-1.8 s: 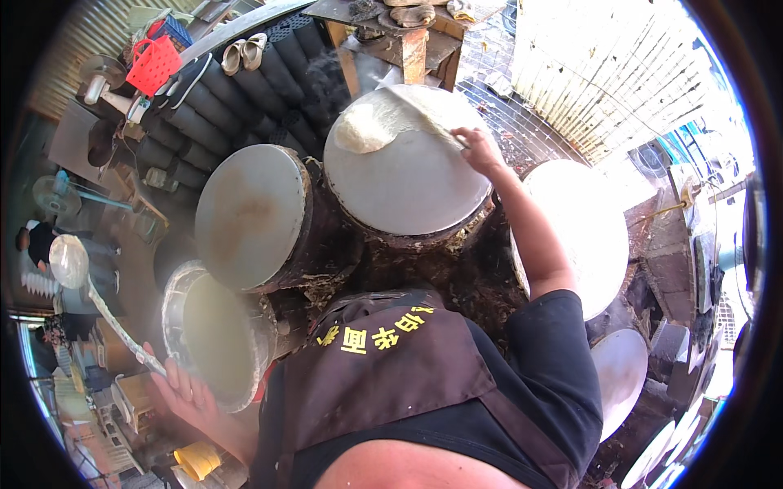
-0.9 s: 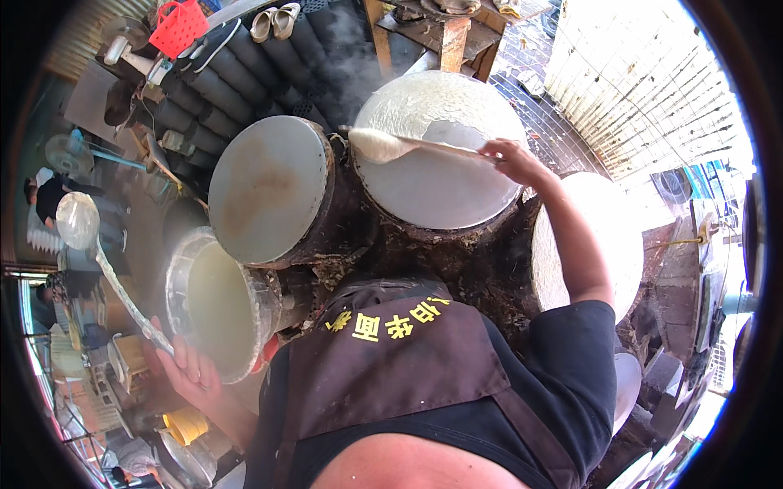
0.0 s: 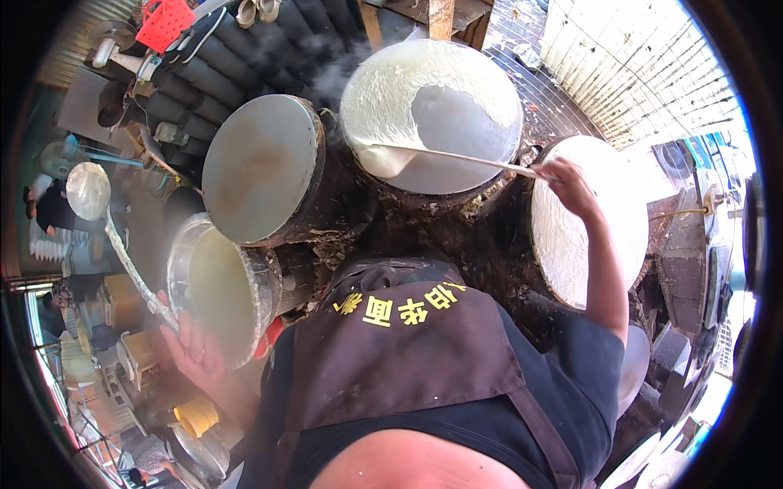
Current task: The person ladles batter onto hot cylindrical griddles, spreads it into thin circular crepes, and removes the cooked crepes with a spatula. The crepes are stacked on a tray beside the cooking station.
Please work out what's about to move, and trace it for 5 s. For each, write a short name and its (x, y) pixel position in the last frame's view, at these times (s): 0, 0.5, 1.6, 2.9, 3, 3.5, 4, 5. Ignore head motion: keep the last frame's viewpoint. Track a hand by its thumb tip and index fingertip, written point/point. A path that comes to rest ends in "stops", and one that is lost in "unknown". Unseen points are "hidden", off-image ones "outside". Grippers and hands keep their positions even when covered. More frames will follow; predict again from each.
long-handled metal ladle: (116, 240) (112, 200) (164, 155) (285, 124) (284, 123) (285, 145) (300, 171) (398, 181)
long flat spreading spatula: (455, 158) (363, 147) (456, 159) (480, 136) (475, 135) (512, 125) (459, 114) (435, 201)
left hand: (162, 328)/(163, 293) (146, 293)/(152, 257) (170, 275)/(186, 236) (238, 242)/(270, 214) (237, 247)/(269, 217) (235, 264)/(264, 241) (251, 276)/(277, 251) (406, 228)/(397, 227)
right hand: (545, 179)/(535, 168) (373, 214)/(381, 189) (479, 216)/(478, 193) (482, 185)/(483, 162) (483, 185)/(486, 159) (502, 194)/(510, 171) (468, 179)/(473, 154) (436, 269)/(448, 241)

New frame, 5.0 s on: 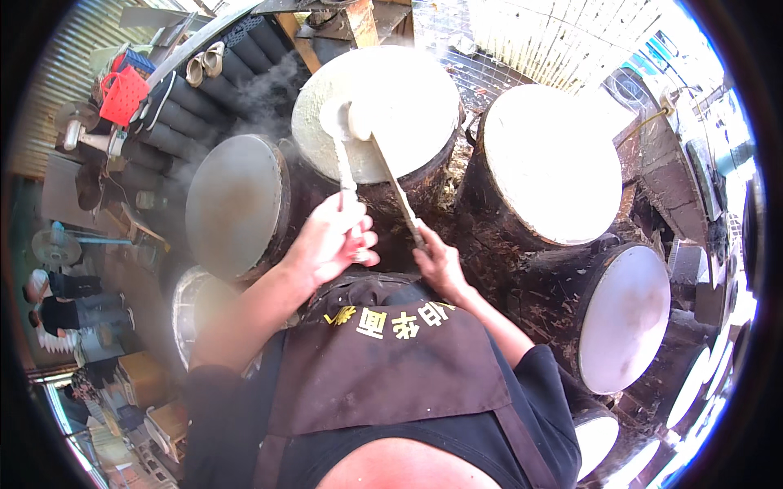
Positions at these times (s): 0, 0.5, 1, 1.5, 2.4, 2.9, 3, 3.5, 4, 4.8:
long-handled metal ladle: (344, 165) (252, 169) (236, 190) (139, 225) (150, 356) (150, 349) (152, 349) (153, 347) (157, 351) (169, 351)
long flat spreading spatula: (396, 188) (377, 191) (283, 180) (263, 193) (269, 160) (230, 173) (219, 186) (212, 188) (224, 165) (215, 186)
left hand: (363, 205)/(355, 207) (226, 247)/(258, 220) (251, 237)/(240, 218) (171, 263)/(161, 250) (176, 389)/(172, 374) (183, 395)/(180, 378) (183, 394)/(180, 377) (185, 395)/(184, 376) (193, 396)/(193, 378) (200, 398)/(200, 380)
right hand: (418, 252)/(420, 222) (431, 256)/(418, 227) (344, 235)/(327, 206) (307, 243)/(296, 218) (296, 198)/(286, 176) (264, 207)/(255, 192) (257, 212)/(247, 199) (251, 196)/(239, 194) (262, 180)/(248, 172) (258, 181)/(246, 178)

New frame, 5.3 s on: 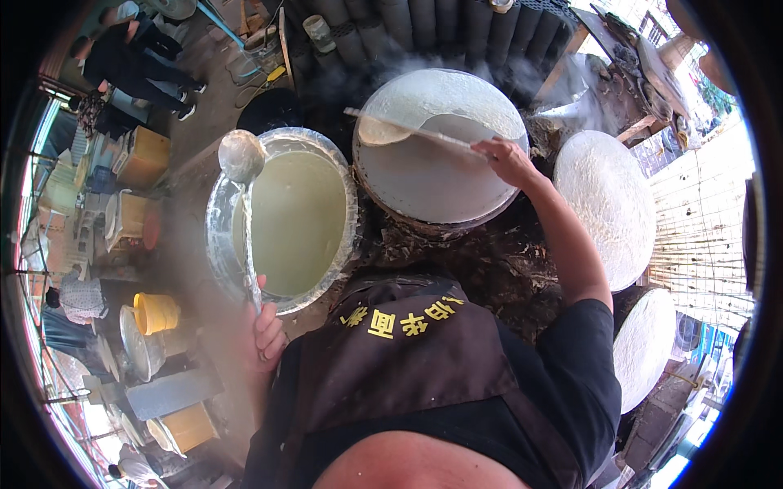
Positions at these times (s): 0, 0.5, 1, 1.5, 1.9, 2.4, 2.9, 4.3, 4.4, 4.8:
long-handled metal ladle: (248, 218) (254, 228) (274, 221) (248, 205) (254, 215) (270, 218) (277, 216) (314, 191) (328, 186) (311, 191)
long flat spreading spatula: (418, 133) (437, 161) (468, 195) (369, 165) (438, 214) (442, 207) (463, 211) (524, 142) (531, 135) (474, 150)
left hand: (248, 302)/(260, 278) (255, 314)/(269, 292) (263, 308)/(282, 286) (230, 286)/(252, 266) (229, 280)/(251, 264) (240, 287)/(265, 270) (247, 297)/(273, 276) (268, 294)/(292, 271) (272, 293)/(299, 270) (264, 300)/(290, 275)
right hand: (492, 156)/(475, 146) (516, 165)/(505, 163) (555, 214)/(545, 208) (381, 227)/(387, 202) (438, 279)/(445, 253) (453, 281)/(460, 259) (485, 271)/(489, 247) (517, 211)/(527, 187) (521, 192)/(530, 170) (490, 207)/(491, 179)

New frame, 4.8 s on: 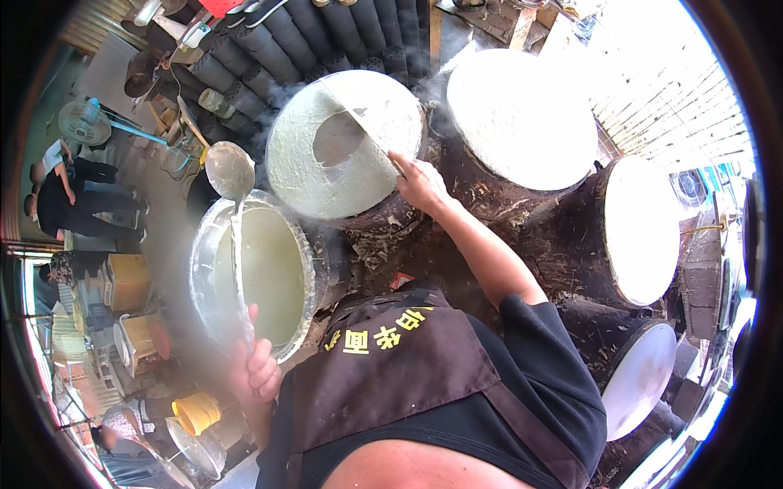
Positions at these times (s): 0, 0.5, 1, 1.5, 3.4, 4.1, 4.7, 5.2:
long-handled metal ladle: (237, 236) (239, 243) (238, 246) (235, 266) (276, 254) (295, 191) (286, 227) (229, 283)
long flat spreading spatula: (368, 133) (413, 116) (371, 137) (379, 189) (352, 181) (365, 196) (403, 195) (376, 193)
left hand: (239, 340)/(252, 312) (238, 346)/(256, 316) (236, 347)/(254, 319) (236, 364)/(252, 338) (269, 319)/(290, 298) (307, 241)/(303, 224) (264, 274)/(294, 260) (230, 329)/(244, 311)
right hand: (409, 174)/(397, 150) (430, 180)/(426, 154) (403, 194)/(395, 169) (424, 259)/(415, 228) (392, 230)/(385, 203) (400, 257)/(400, 232) (427, 276)/(428, 250) (408, 255)/(403, 225)

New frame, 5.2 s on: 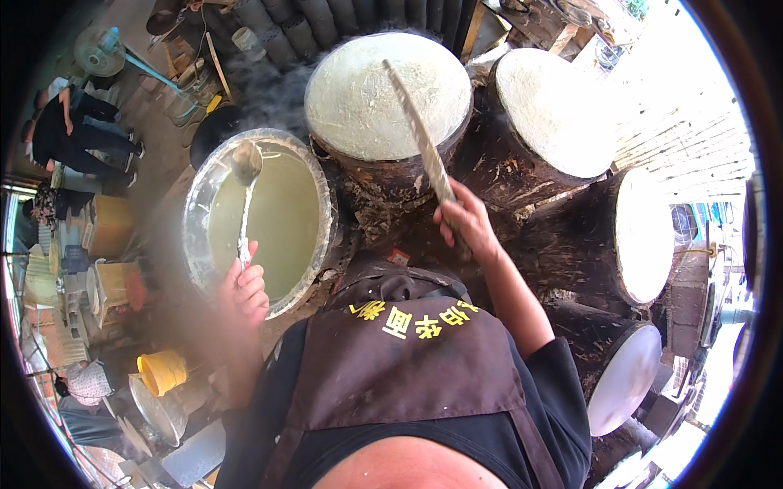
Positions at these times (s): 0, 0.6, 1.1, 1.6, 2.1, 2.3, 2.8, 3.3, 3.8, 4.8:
long-handled metal ladle: (246, 208) (262, 235) (275, 237) (282, 245) (291, 253) (293, 267) (233, 268) (190, 266) (317, 195) (614, 316)
long flat spreading spatula: (423, 142) (425, 113) (409, 174) (394, 181) (378, 212) (377, 255) (349, 240) (294, 239) (418, 197) (581, 357)
left hand: (235, 262)/(257, 243) (260, 276)/(268, 268) (277, 276)/(279, 271) (281, 296)/(273, 277) (278, 283)/(278, 262) (292, 302)/(297, 292) (235, 333)/(255, 306) (212, 321)/(204, 293) (271, 264)/(286, 257) (585, 289)/(588, 303)
right hand: (446, 206)/(441, 179) (447, 173)/(443, 143) (450, 258)/(445, 226) (434, 267)/(433, 235) (424, 302)/(420, 272) (425, 307)/(415, 280) (421, 293)/(404, 266) (354, 283)/(333, 251) (446, 282)/(449, 249) (531, 389)/(554, 383)

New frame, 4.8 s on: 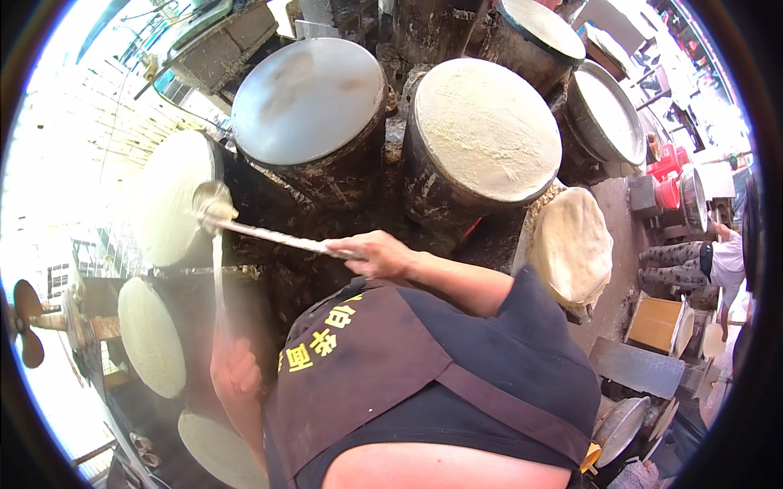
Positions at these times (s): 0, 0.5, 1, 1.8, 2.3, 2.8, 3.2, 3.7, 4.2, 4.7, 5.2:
long-handled metal ladle: (218, 257) (321, 87) (297, 51) (222, 108) (159, 144) (119, 161) (140, 148) (149, 132) (134, 154) (122, 172) (121, 167)
long flat spreading spatula: (281, 238) (389, 110) (376, 107) (369, 101) (349, 81) (317, 74) (320, 68) (303, 76) (284, 88) (306, 87) (316, 53)
left hand: (217, 339)/(224, 317) (308, 138)/(312, 125) (267, 99)/(271, 72) (200, 177)/(209, 158) (143, 243)/(160, 223) (126, 270)/(137, 255) (133, 261)/(155, 234) (146, 254)/(166, 223) (149, 282)/(164, 249) (142, 296)/(156, 261) (137, 292)/(153, 255)
right hand: (350, 265)/(328, 244) (422, 177)/(421, 144) (396, 177)/(400, 151) (371, 172)/(384, 145) (353, 134)/(361, 110) (329, 121)/(330, 100) (339, 117)/(337, 97) (335, 119)/(328, 98) (330, 120)/(316, 102) (350, 110)/(331, 94) (365, 81)/(347, 66)

